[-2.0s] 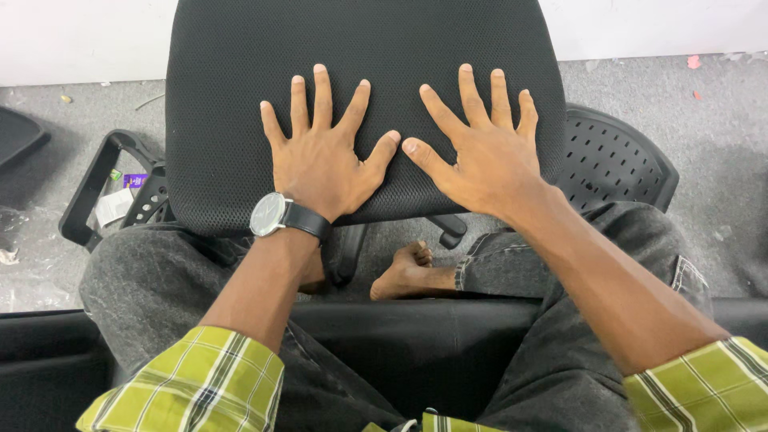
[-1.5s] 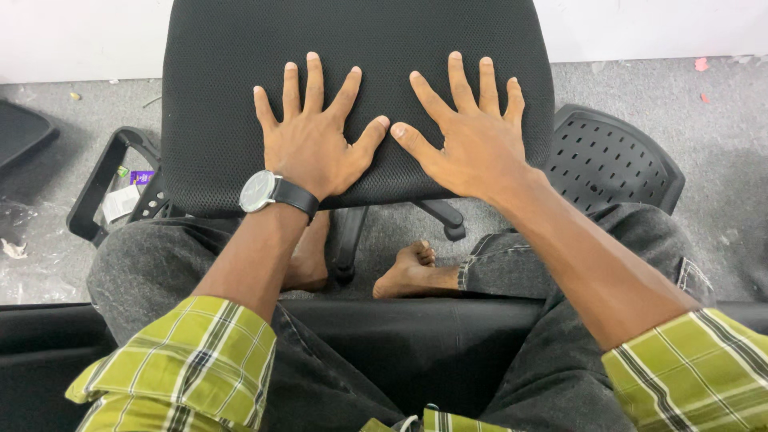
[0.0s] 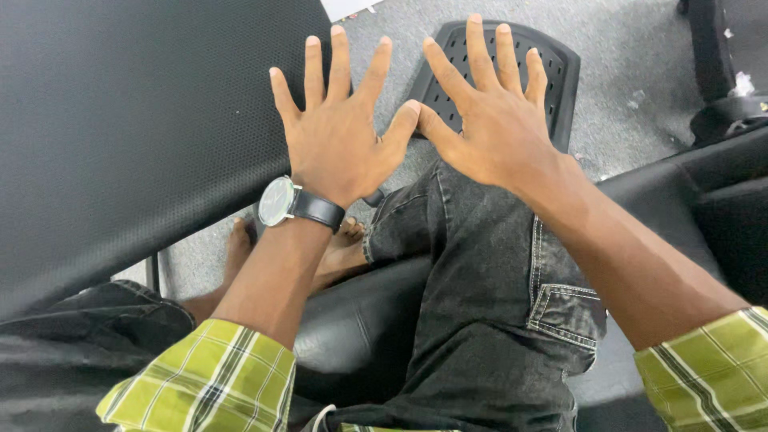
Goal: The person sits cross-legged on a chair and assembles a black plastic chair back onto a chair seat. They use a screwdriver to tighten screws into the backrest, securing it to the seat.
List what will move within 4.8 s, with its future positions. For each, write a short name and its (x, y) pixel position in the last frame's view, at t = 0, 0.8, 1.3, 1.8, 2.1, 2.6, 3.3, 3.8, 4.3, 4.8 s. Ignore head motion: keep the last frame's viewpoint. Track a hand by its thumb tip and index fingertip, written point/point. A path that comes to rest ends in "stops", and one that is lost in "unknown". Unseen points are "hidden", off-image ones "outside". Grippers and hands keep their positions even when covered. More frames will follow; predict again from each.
black perforated plastic chair backrest: (494, 90) (494, 90) (494, 90) (476, 123) (478, 123) (476, 125) (480, 119) (484, 110) (479, 108) (478, 89)
left hand: (409, 112)/(380, 42) (419, 94)/(400, 55) (404, 150)/(401, 112) (406, 166)/(406, 138) (412, 167)/(411, 140) (426, 161)/(424, 129) (439, 159)/(450, 118) (433, 160)/(451, 119) (426, 163)/(446, 116) (420, 137)/(439, 92)
right hand: (421, 120)/(432, 45) (429, 109)/(441, 66) (485, 148)/(487, 97) (488, 173)/(496, 133) (490, 169)/(497, 134) (493, 168)/(496, 137) (494, 164)/(491, 137) (496, 162)/(492, 140) (497, 163)/(490, 139) (498, 140)/(493, 121)

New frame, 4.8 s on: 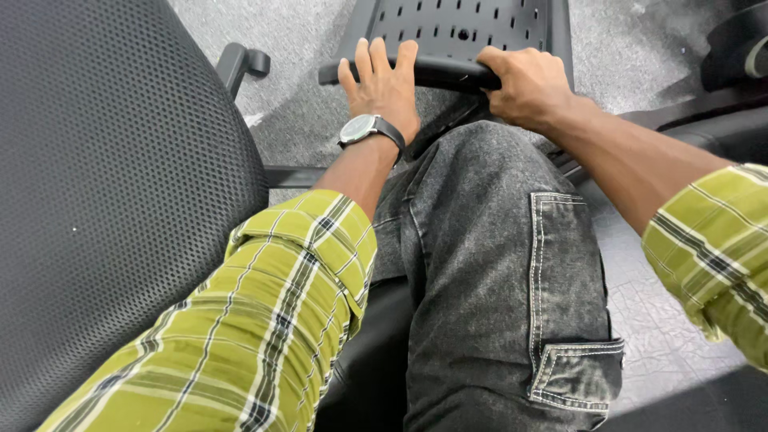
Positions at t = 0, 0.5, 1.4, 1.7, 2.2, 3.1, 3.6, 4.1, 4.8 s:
black perforated plastic chair backrest: (458, 30) (493, 14) outside outside outside (20, 141) (21, 126) (146, 186) (146, 186)
left hand: (395, 106)/(408, 43) (406, 66)/(414, 52) (307, 20)/outside (186, 41)/outside outside (6, 373)/outside outside (361, 287)/(262, 151) (458, 182)/(419, 121)
right hand: (493, 90)/(483, 66) (521, 79)/(519, 60) outside outside (159, 171)/(74, 156) (88, 316)/(9, 300) (66, 271)/outside (320, 226)/(269, 117) (487, 168)/(489, 105)

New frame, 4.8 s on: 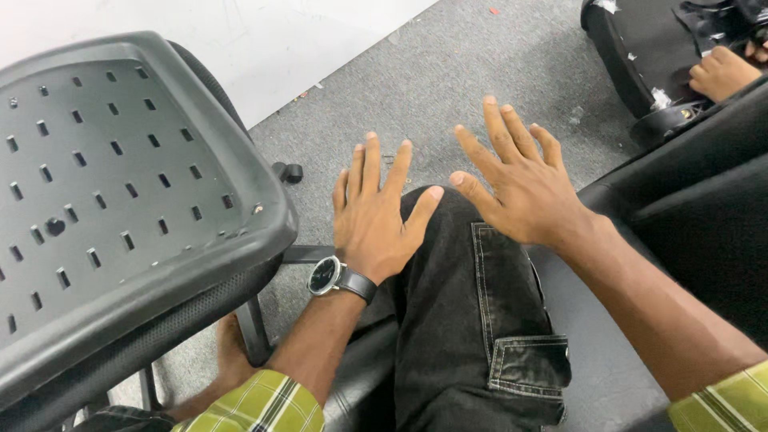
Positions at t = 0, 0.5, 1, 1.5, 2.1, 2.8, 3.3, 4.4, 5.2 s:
black-handled screwdriver: hidden (427, 190) (427, 190) (427, 190) (413, 187) (402, 187) (358, 99) (120, 53) (181, 230)
left hand: (436, 193)/(403, 143) (399, 191)/(383, 164) (379, 216)/(365, 186) (371, 213)/(360, 185) (366, 212)/(355, 186) (365, 218)/(355, 189) (367, 215)/(352, 185) outside outside
right hand: (461, 181)/(462, 130) (456, 184)/(454, 151) (428, 214)/(426, 185) (425, 211)/(424, 197) (433, 227)/(416, 209) (421, 215)/(403, 202) (380, 120)/(356, 105) (150, 101)/(33, 31) (163, 269)/(133, 248)

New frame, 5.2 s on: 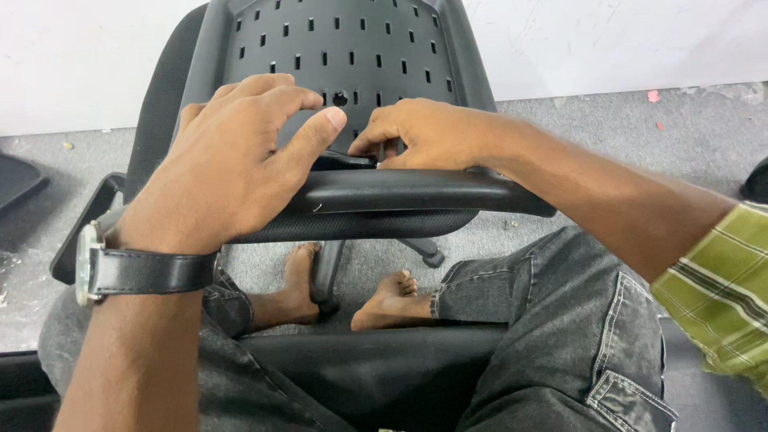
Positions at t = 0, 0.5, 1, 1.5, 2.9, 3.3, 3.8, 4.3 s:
black-handled screwdriver: (366, 161) hidden hidden hidden (229, 187) stops
left hand: (328, 121)/(314, 105) (394, 121)/(376, 107) (404, 122)/(382, 107) (499, 143)/(481, 108) (477, 228)/(473, 203) (471, 227)/(468, 203) (463, 217)/(461, 196) (460, 218)/(459, 201)
right hand: (381, 173)/(359, 151) (380, 167)/(380, 152) (386, 165)/(377, 138) (451, 126)/(436, 101) (520, 254)/(516, 231) (501, 248)/(495, 225) (481, 235)/(477, 216) (478, 236)/(480, 216)

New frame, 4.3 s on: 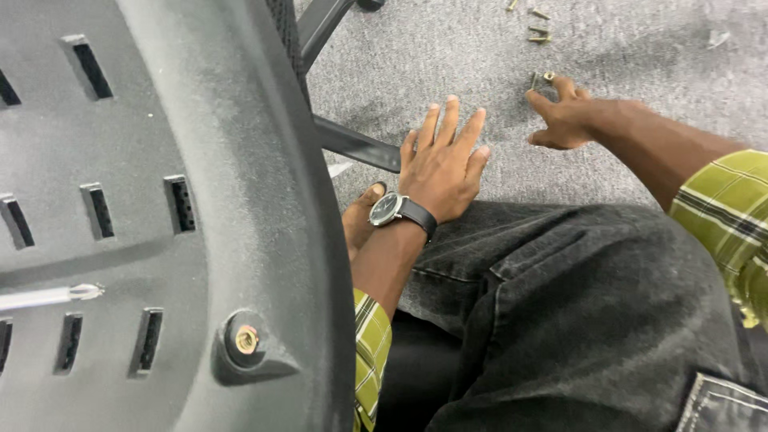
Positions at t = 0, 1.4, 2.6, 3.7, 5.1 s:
small metal screw: (534, 82) hidden (513, 71) hidden outside
left hand: (485, 151)/(480, 109) (485, 146)/(477, 110) (501, 110)/(474, 72) unknown
right hand: (525, 139)/(527, 92) (539, 143)/(523, 94) (509, 140)/(518, 83) unknown

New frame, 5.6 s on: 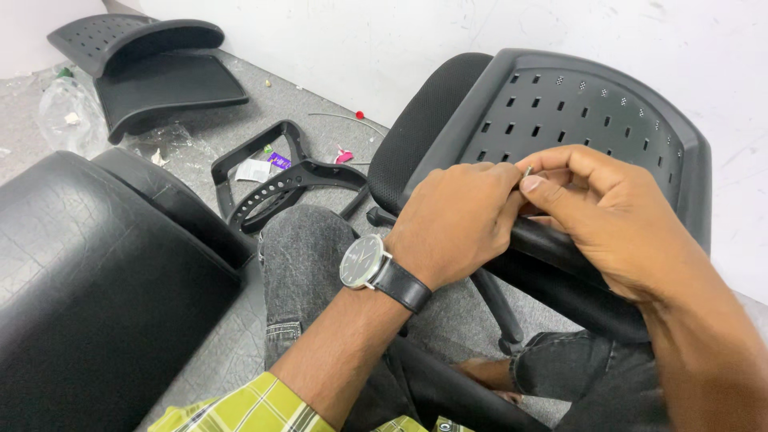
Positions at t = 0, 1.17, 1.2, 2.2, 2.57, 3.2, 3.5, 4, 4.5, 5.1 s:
black perforated plastic chair backrest: (574, 142) (574, 142) (574, 142) (574, 142) (574, 142) (574, 142) (574, 142) (571, 174) (580, 180) (580, 194)
small metal screw: (527, 174) (543, 192) (544, 192) (540, 194) (536, 195) (543, 195) hidden hidden hidden hidden
left hand: (520, 191)/(505, 197) (538, 202)/(521, 205) (538, 202)/(520, 206) (534, 203)/(513, 211) (535, 203)/(516, 210) (537, 203)/(517, 210) (566, 214)/(529, 214) (575, 305)/(509, 261) (570, 325)/(525, 285) (559, 348)/(527, 318)
right hand: (532, 182)/(518, 171) (553, 183)/(537, 189) (553, 183)/(537, 189) (546, 181)/(534, 190) (546, 182)/(536, 189) (557, 179)/(544, 189) (589, 215)/(598, 236) (580, 249)/(577, 265) (576, 247)/(572, 265) (590, 282)/(582, 290)

